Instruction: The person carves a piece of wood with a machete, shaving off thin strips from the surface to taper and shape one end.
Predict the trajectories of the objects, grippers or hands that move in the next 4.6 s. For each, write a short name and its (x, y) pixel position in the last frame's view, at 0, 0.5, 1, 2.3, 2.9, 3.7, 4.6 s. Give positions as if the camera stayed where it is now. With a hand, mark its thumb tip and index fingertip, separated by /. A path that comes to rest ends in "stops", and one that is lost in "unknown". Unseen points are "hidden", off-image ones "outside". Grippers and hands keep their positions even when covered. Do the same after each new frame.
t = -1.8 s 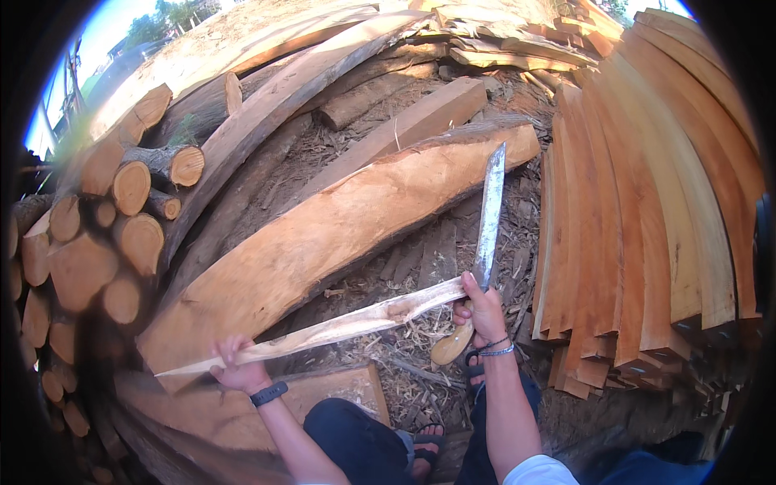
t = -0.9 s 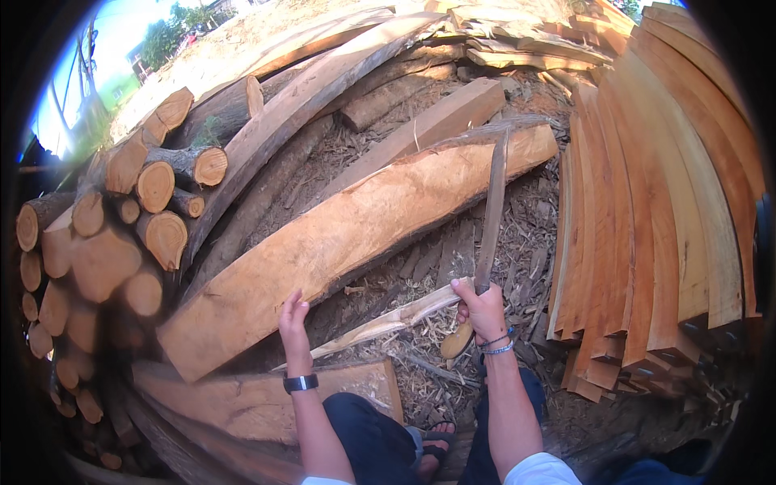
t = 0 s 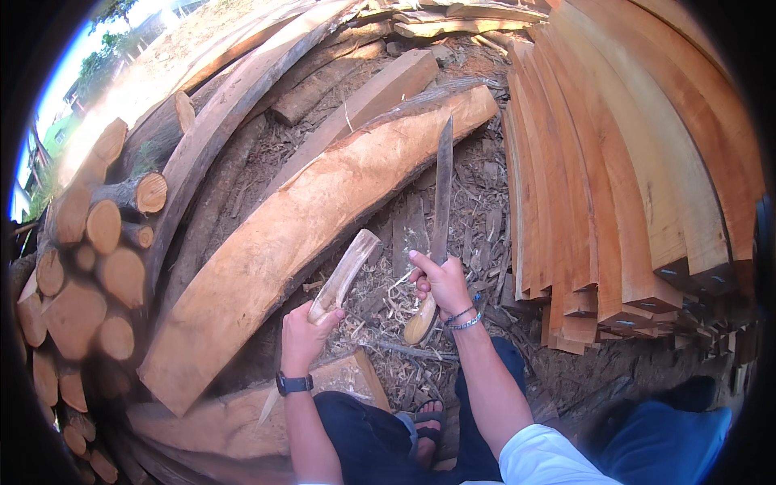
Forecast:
machete with wooden handle: (440, 227) (394, 184) (363, 216) (357, 254) (349, 271) stops
left hand: (345, 312)/(326, 315) (349, 300)/(326, 307) (338, 295)/(321, 308) (344, 304)/(320, 317) (342, 304)/(320, 318) stops
right hand: (413, 252)/(416, 272) (423, 253)/(443, 260) (404, 264)/(439, 265) (384, 277)/(420, 277) (378, 285)/(413, 281) (380, 283)/(415, 280) (375, 289)/(411, 284)

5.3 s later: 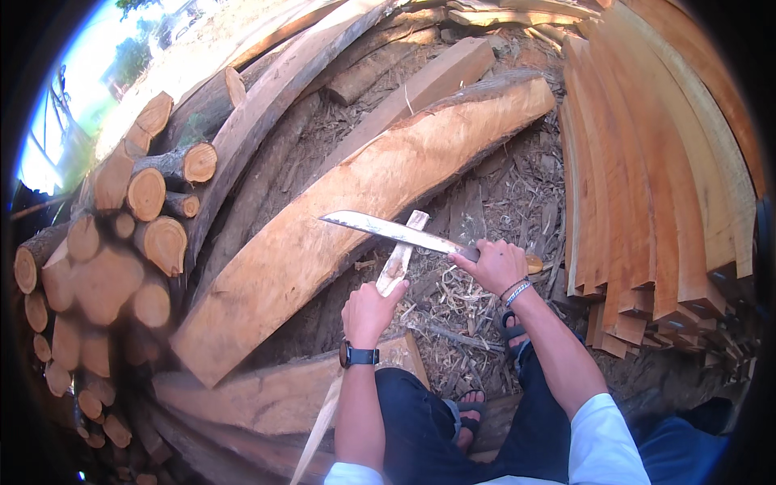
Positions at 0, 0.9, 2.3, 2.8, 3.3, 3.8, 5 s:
machete with wooden handle: (428, 241) (436, 230) (426, 244) (440, 226) (449, 213) (456, 185) (520, 173)
pale tapered wooden stick: (389, 279) (395, 279) (392, 280) (399, 280) (396, 280) (400, 274) (421, 291)
left hand: (406, 285)/(379, 298) (410, 287)/(381, 298) (409, 287)/(381, 298) (412, 289)/(384, 299) (414, 286)/(386, 298) (418, 285)/(389, 292) (437, 306)/(401, 307)
right hand: (453, 258)/(483, 261) (459, 252)/(488, 257) (456, 256)/(485, 259) (461, 249)/(489, 258) (476, 239)/(499, 256) (459, 240)/(479, 259) (484, 232)/(488, 238)

